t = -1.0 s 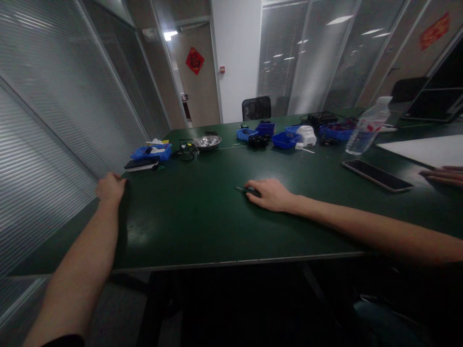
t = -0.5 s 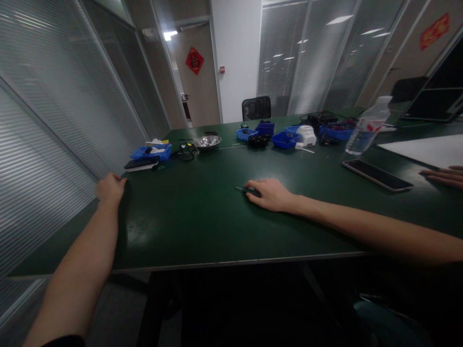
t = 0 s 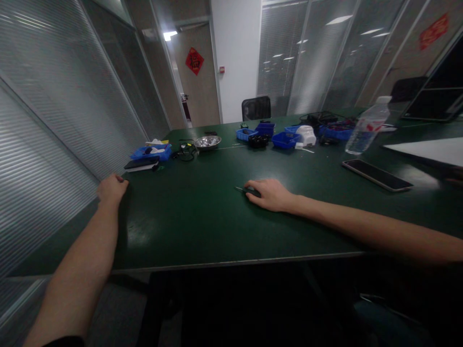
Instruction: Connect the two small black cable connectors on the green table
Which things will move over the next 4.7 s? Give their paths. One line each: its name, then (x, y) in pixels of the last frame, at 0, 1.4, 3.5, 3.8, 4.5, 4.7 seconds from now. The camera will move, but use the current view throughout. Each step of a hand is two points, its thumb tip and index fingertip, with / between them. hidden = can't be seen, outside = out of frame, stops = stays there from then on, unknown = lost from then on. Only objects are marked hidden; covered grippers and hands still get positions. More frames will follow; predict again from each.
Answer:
small black socket connector: (120, 179) (229, 196) stops
left hand: (130, 181)/(121, 182) (229, 197)/(228, 194) unknown

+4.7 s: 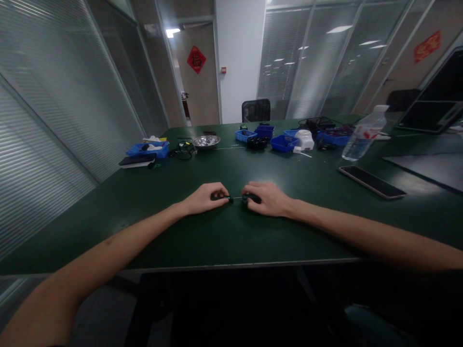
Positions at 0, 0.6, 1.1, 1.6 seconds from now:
right hand: (248, 201)/(244, 198) (247, 201)/(242, 198) (243, 202)/(235, 196) (247, 192)/(243, 189)

